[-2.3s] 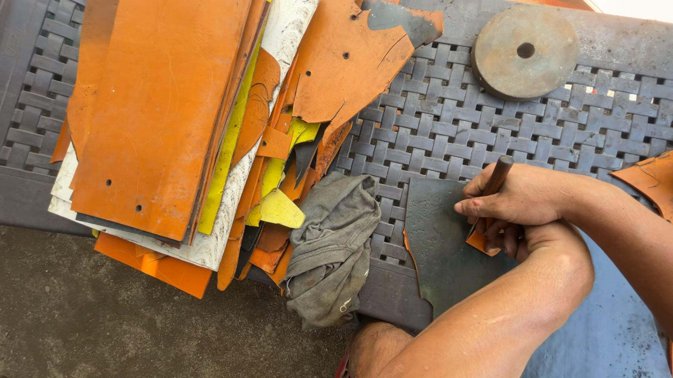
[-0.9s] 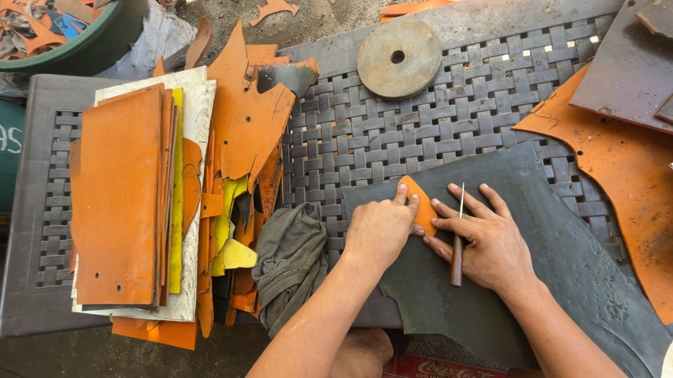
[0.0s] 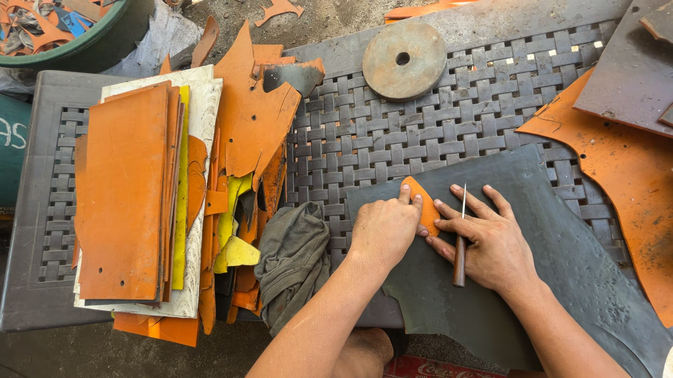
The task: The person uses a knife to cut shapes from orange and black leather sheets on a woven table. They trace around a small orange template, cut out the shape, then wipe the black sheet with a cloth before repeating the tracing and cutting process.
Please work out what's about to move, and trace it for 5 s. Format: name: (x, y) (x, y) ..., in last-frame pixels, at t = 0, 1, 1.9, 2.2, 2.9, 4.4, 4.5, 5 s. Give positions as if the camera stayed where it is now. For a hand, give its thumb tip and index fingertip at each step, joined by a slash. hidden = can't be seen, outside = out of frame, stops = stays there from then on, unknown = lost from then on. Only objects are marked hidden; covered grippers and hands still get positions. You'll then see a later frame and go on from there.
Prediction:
small curved orange template: (423, 205) (415, 226) (412, 215) (411, 215) (414, 217) (405, 222) (403, 222) (437, 206)
thin knife with brown wooden handle: (461, 239) (385, 176) (380, 156) (385, 151) (387, 149) (523, 255) (512, 255) (473, 233)
left hand: (425, 232)/(413, 198) (443, 233)/(435, 226) (441, 241)/(429, 230) (440, 245)/(428, 239) (443, 240)/(430, 236) (390, 235)/(377, 216) (403, 244)/(382, 211) (442, 230)/(422, 194)
right hand: (428, 242)/(440, 227) (362, 203)/(392, 205) (352, 176)/(378, 184) (358, 168)/(384, 182) (365, 165)/(385, 177) (498, 238)/(497, 225) (479, 249)/(487, 221) (437, 244)/(447, 207)

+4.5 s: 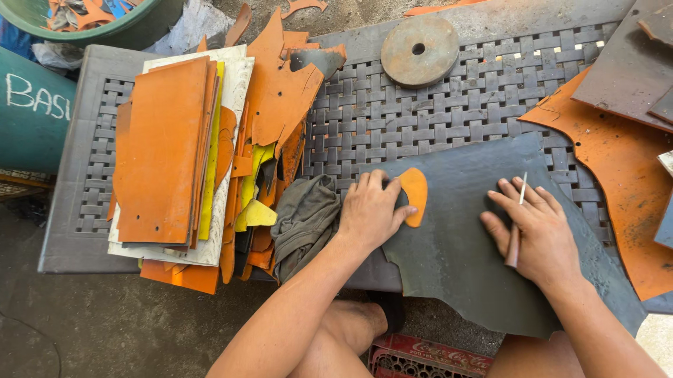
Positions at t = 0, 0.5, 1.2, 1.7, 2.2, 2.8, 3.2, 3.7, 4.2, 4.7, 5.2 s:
small curved orange template: (415, 194) (448, 179) stops
thin knife with brown wooden handle: (516, 224) (480, 204) stops
left hand: (414, 214)/(396, 184) (451, 201)/(435, 169) (446, 203)/(440, 174) (447, 204)/(440, 174) (429, 199)/(440, 172) stops
right hand: (485, 218)/(495, 193) (446, 214)/(457, 180) stops

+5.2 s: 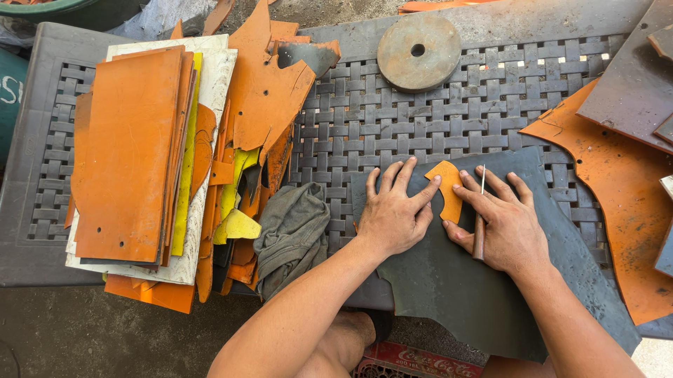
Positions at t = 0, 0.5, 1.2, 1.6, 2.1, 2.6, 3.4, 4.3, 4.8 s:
small curved orange template: (449, 188) (450, 189) (453, 186) (455, 188) (452, 184) (443, 169) (438, 172) (454, 218) (451, 215)
thin knife with brown wooden handle: (481, 214) (477, 217) (497, 125) (493, 127) (507, 190) (509, 279) (480, 273) (447, 161) (443, 166)
left hand: (426, 210)/(440, 183) (452, 211)/(439, 176) (436, 214)/(443, 186) (434, 216)/(444, 185) (438, 211)/(439, 198) (444, 208)/(448, 204) (457, 214)/(463, 205) (472, 214)/(471, 216) (473, 215)/(470, 216)
right hand: (444, 227)/(458, 187) (445, 228)/(458, 187) (464, 121)/(460, 145) (459, 127)/(457, 150) (476, 169)/(478, 187) (482, 251)/(473, 247) (457, 250)/(455, 241) (418, 187)/(443, 197) (413, 192)/(436, 200)

